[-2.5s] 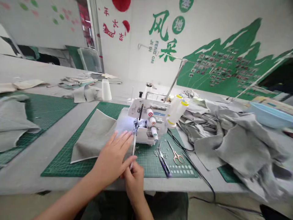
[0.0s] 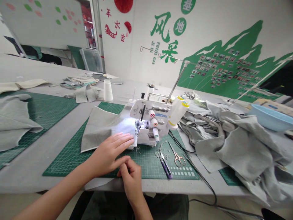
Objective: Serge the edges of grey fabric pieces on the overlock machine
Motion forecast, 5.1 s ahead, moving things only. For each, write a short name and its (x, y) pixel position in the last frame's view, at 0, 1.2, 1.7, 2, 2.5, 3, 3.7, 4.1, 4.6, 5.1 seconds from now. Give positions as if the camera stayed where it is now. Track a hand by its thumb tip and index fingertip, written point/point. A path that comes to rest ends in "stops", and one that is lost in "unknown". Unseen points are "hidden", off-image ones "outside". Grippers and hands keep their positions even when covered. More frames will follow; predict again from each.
grey fabric piece: (106, 127) (107, 127) (106, 127) (106, 127) (104, 129) (103, 129) (100, 123) (96, 123) stops
purple-handled thread snips: (165, 166) (165, 166) (165, 166) (165, 166) (165, 166) (165, 166) (163, 163) (163, 162) (137, 135) (131, 131)
left hand: (127, 155)/(135, 142) (130, 150)/(136, 135) (131, 149)/(135, 133) (133, 147)/(135, 131) (136, 145)/(135, 128) (139, 147)/(135, 127) (136, 133)/(136, 125) (127, 126)/(127, 127) (125, 123)/(127, 124) (126, 123)/(127, 123)
right hand: (122, 161)/(118, 173) (120, 163)/(115, 169) (121, 163)/(116, 170) (121, 163)/(118, 172) (121, 163)/(117, 172) (121, 164)/(115, 169) (160, 161)/(162, 158) (164, 161)/(162, 160) (137, 138)/(137, 132) (134, 132)/(134, 127)

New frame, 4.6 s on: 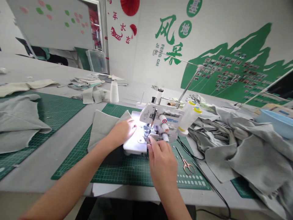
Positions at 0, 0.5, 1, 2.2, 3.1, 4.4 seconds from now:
grey fabric piece: (105, 126) (106, 126) (106, 126) (106, 129) hidden (42, 122)
purple-handled thread snips: (150, 142) (144, 138) (140, 133) (139, 131) (165, 172) (170, 175)
right hand: (150, 145)/(149, 138) (146, 139)/(145, 132) (144, 136)/(142, 133) (142, 134)/(141, 134) (162, 170)/(163, 163) (232, 155)/(255, 149)

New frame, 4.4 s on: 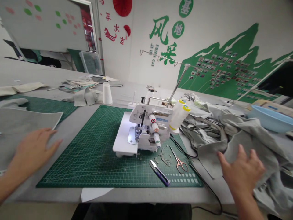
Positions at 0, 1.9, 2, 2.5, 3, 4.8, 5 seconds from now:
grey fabric piece: (22, 127) (19, 137) stops
grey fabric piece: (251, 150) hidden hidden hidden outside (82, 188) (84, 185)
left hand: (62, 138)/(63, 134) (87, 169)/(84, 158) (88, 169)/(84, 157) (84, 170)/(82, 158) outside/(154, 196) (70, 140)/(69, 138) (102, 131)/(105, 128)

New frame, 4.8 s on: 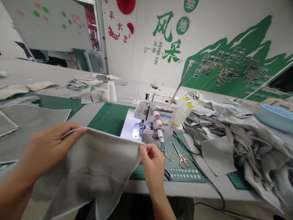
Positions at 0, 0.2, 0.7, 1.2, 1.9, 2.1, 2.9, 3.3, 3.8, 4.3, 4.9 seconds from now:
grey fabric piece: (94, 174) (96, 171) (86, 167) (87, 167) (84, 166) (84, 166) (85, 169) (85, 168) (87, 167) (87, 167) (89, 165)
left hand: (82, 132)/(80, 131) (110, 125)/(112, 123) (136, 152)/(142, 140) (135, 153)/(141, 139) (135, 152)/(142, 137) (136, 151)/(142, 138) (134, 158)/(141, 145) (136, 155)/(142, 141) (136, 163)/(142, 147) (138, 173)/(141, 152) (139, 162)/(141, 143)
right hand: (142, 145)/(142, 155) (139, 138)/(142, 144) (141, 138)/(141, 143) (144, 143)/(141, 150) (133, 158)/(130, 156) (133, 159)/(131, 157) (132, 161)/(130, 165) (133, 161)/(132, 168) (133, 161)/(131, 167) (133, 161)/(129, 165) (134, 161)/(132, 171)

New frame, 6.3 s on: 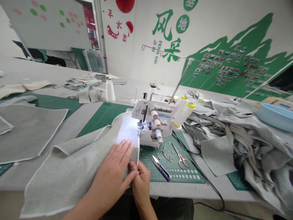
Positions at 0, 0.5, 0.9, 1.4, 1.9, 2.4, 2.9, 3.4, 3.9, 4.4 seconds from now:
grey fabric piece: (85, 162) (87, 159) (88, 158) (87, 158) (89, 155) (90, 153) (92, 152) (95, 148) stops
left hand: (134, 167)/(136, 145) (135, 156)/(136, 138) (130, 156)/(136, 142) (131, 165)/(136, 145) (132, 158)/(136, 140) (133, 159)/(140, 144) (130, 162)/(139, 147) (130, 155)/(138, 140) (128, 156)/(137, 144) (128, 154)/(137, 141)
right hand: (131, 162)/(129, 173) (131, 161)/(132, 176) (127, 164)/(127, 175) (125, 165)/(123, 173) (128, 161)/(122, 166) (129, 153)/(126, 163) (124, 158)/(120, 166) (124, 162)/(117, 163) (124, 161)/(117, 165) (124, 161)/(118, 166)

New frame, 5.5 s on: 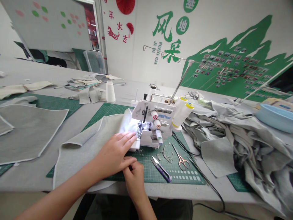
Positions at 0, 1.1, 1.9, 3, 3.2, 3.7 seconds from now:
grey fabric piece: (95, 147) (87, 155) (93, 166) (97, 166) stops
left hand: (133, 155)/(138, 138) (142, 157)/(140, 144) (135, 154)/(140, 141) (135, 166)/(140, 148) (135, 166)/(140, 147) (134, 161)/(140, 143)
right hand: (123, 162)/(116, 162) (118, 152)/(114, 149) (125, 173)/(120, 181) (135, 171)/(128, 178) (134, 171)/(129, 179) (132, 170)/(127, 174)

